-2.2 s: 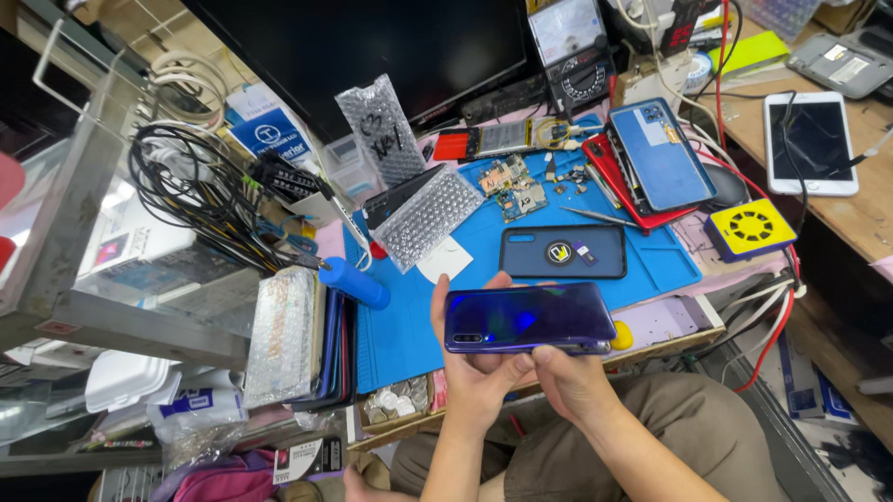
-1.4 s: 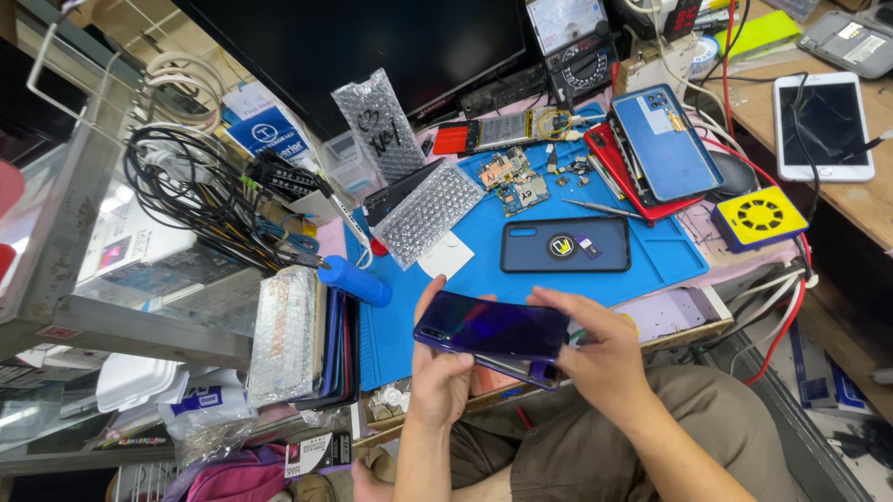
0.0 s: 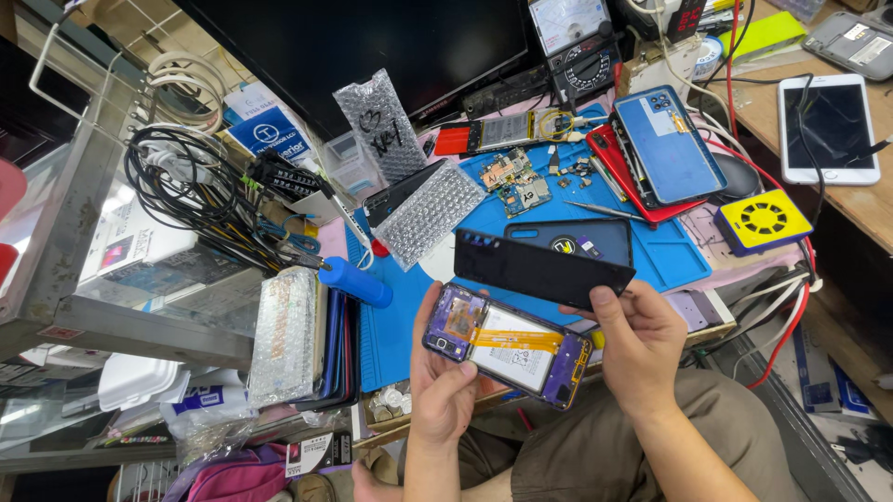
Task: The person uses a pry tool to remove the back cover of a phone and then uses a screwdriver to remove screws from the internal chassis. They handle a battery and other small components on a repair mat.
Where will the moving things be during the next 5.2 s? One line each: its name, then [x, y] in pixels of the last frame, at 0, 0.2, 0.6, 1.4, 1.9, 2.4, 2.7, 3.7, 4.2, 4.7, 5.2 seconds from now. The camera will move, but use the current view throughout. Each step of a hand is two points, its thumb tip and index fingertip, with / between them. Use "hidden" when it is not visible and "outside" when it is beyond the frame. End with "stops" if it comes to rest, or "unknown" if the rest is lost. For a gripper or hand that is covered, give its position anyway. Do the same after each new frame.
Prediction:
purple smartphone body: [507, 346] [498, 348] [461, 347] [459, 338] [478, 307] [480, 315] [487, 322] [482, 331] [481, 336] [496, 374] [486, 314]
dark phone back cover: [543, 272] [554, 254] [598, 209] [567, 231] stops
left hand: [473, 366]/[438, 287] [469, 370]/[434, 291] [441, 370]/[403, 307] [446, 358]/[402, 304] [443, 329]/[404, 279] [439, 341]/[406, 291] [463, 357]/[421, 300] [449, 345]/[409, 298] [417, 342]/[407, 313] [476, 388]/[482, 362] [454, 351]/[467, 320]
right hand: [602, 292]/[593, 283] [611, 276]/[601, 273] [642, 241]/[630, 226] [573, 277]/[585, 237] [527, 336]/[519, 310] [543, 324]/[520, 311] [544, 321]/[515, 314] [541, 331]/[511, 325] [534, 358]/[519, 320] [535, 377]/[512, 351] [548, 326]/[513, 301]

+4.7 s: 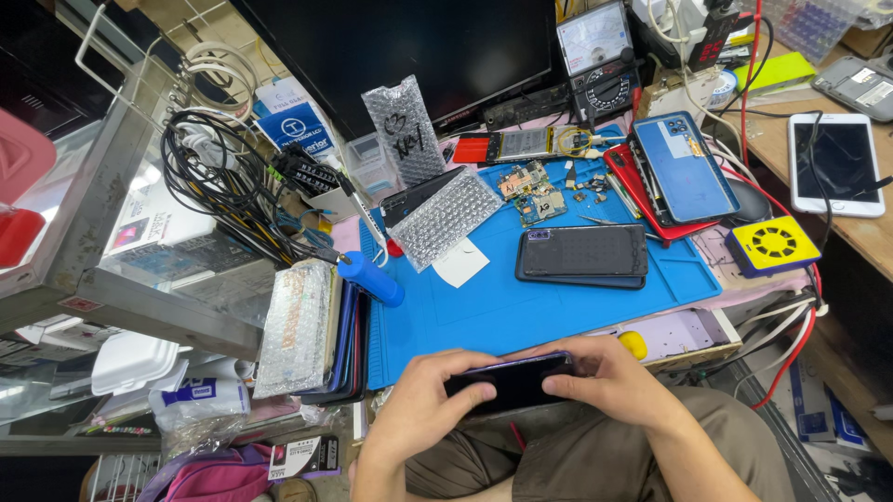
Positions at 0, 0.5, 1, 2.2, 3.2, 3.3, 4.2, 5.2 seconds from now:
purple smartphone body: [509, 382] [502, 321] [498, 313] [495, 296] stops
thin gray screwdriver with red cap: [614, 223] [614, 223] [614, 223] [614, 223] [632, 229] [610, 240] [600, 344] [623, 281]
bubble-wrapped replacement screen: [444, 219] [444, 219] [444, 219] [444, 219] [456, 225] [455, 221] [509, 273] [512, 271]
left hand: [490, 394]/[496, 369] [468, 357]/[484, 327] [472, 360]/[484, 325] [467, 267]/[443, 225] [460, 256]/[467, 237] [459, 258]/[466, 239] [497, 316]/[508, 296] [501, 300]/[501, 295]
right hand: [548, 387]/[525, 360] [561, 338]/[528, 311] [563, 333]/[545, 304] [638, 241]/[671, 236] [654, 231]/[674, 210] [627, 234]/[637, 210] [581, 272]/[558, 268] [593, 273]/[586, 261]

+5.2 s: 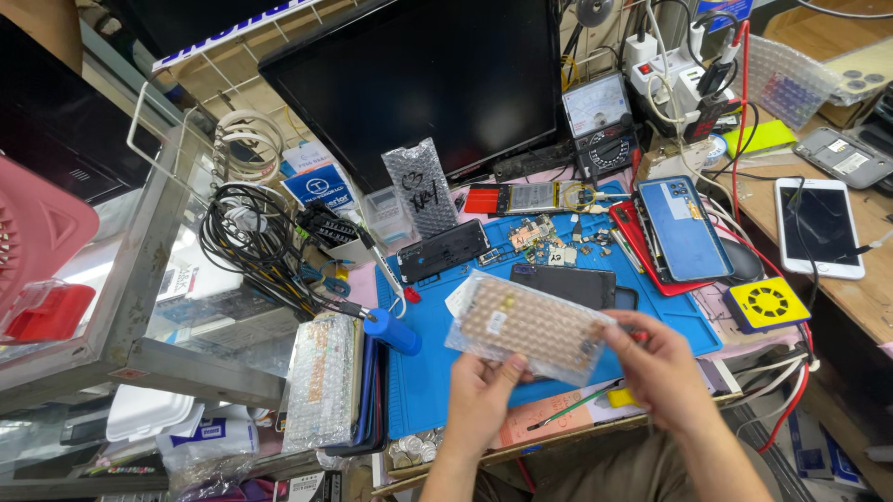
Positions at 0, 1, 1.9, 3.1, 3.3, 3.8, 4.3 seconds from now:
purple smartphone body: [530, 376] [530, 376] [512, 358] stops
dark phone back cover: [564, 284] [586, 292] [559, 294] stops
thin gray screwdriver with red cap: [638, 339] hidden [611, 334] hidden hidden hidden [555, 343]
bubble-wrapped replacement screen: [530, 328] [490, 291] [457, 273] stops
left hand: [520, 357]/[520, 350] [488, 317]/[487, 306] [497, 373]/[480, 336] [510, 396]/[483, 336] stops
right hand: [609, 333]/[601, 319] [592, 322]/[592, 297] [603, 317]/[601, 308] [573, 346]/[565, 322] [572, 342]/[525, 320] [577, 351]/[549, 322] [561, 354]/[549, 342]

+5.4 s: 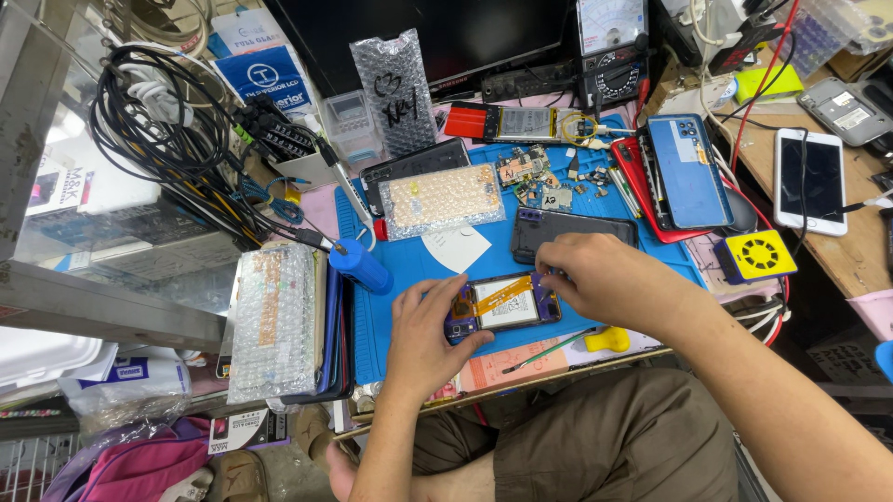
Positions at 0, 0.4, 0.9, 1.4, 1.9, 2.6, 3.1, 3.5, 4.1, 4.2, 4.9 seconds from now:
right hand: [543, 285]/[547, 272] [556, 301]/[506, 283] [548, 301]/[536, 279] [567, 301]/[529, 281] [559, 277]/[552, 264] [554, 280]/[514, 265] [556, 278]/[532, 261] [565, 263]/[563, 255] [554, 275]/[540, 270] [545, 269]/[538, 259] [560, 267]/[529, 252]

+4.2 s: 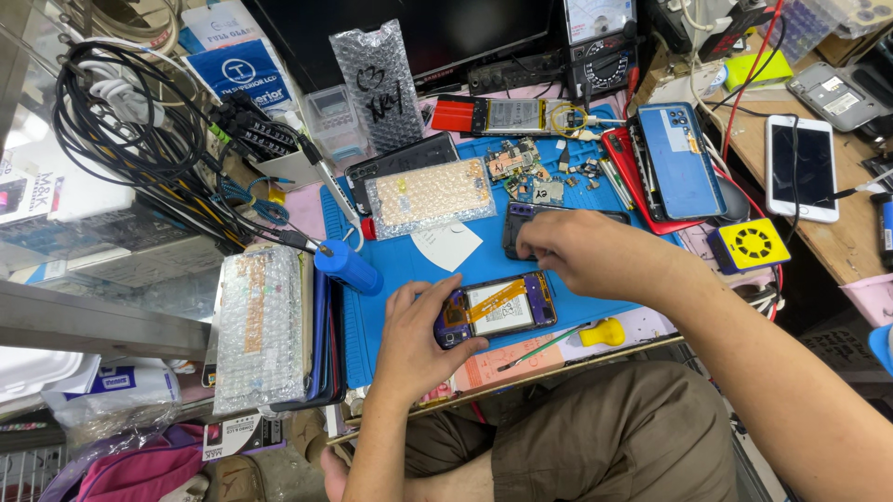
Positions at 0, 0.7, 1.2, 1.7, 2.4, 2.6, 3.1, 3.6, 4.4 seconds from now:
thin gray screwdriver with red cap: [540, 263] [548, 259] [548, 259] [547, 260] [544, 247] [538, 248] [534, 257] [529, 250] [573, 286]
right hand: [537, 266]/[529, 256] [552, 264]/[520, 250] [542, 263]/[542, 243] [554, 267]/[540, 256] [548, 256]/[549, 247] [530, 256]/[539, 244] [527, 280]/[522, 253] [536, 256]/[529, 248] [566, 297]/[565, 282]

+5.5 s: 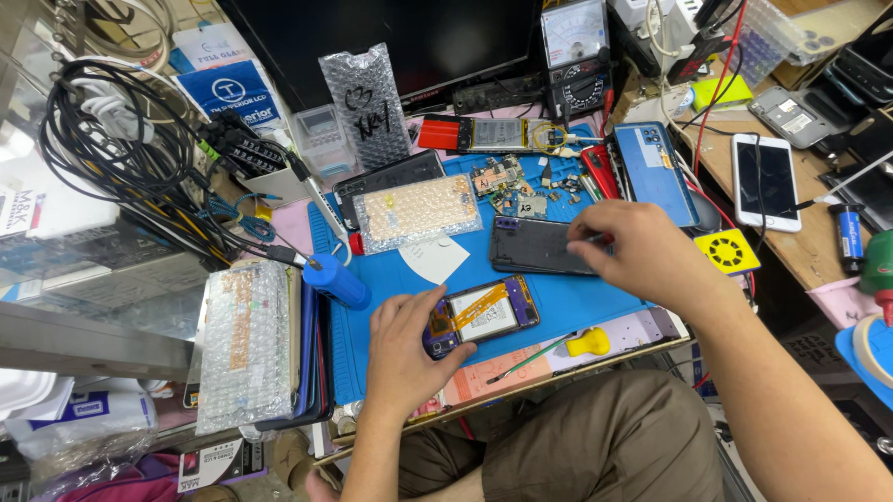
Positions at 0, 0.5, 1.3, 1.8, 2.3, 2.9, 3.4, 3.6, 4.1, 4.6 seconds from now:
thin gray screwdriver with red cap: [593, 241] [584, 265] [572, 297] [570, 307] [558, 312] [528, 293] hidden hidden hidden hidden
right hand: [576, 252]/[576, 240] [599, 285]/[570, 254] [583, 311]/[563, 290] [580, 319]/[563, 310] [572, 317]/[558, 313] [523, 307]/[521, 295] [524, 310]/[502, 274] [538, 305]/[528, 294] [535, 305]/[541, 290] [536, 308]/[519, 289]

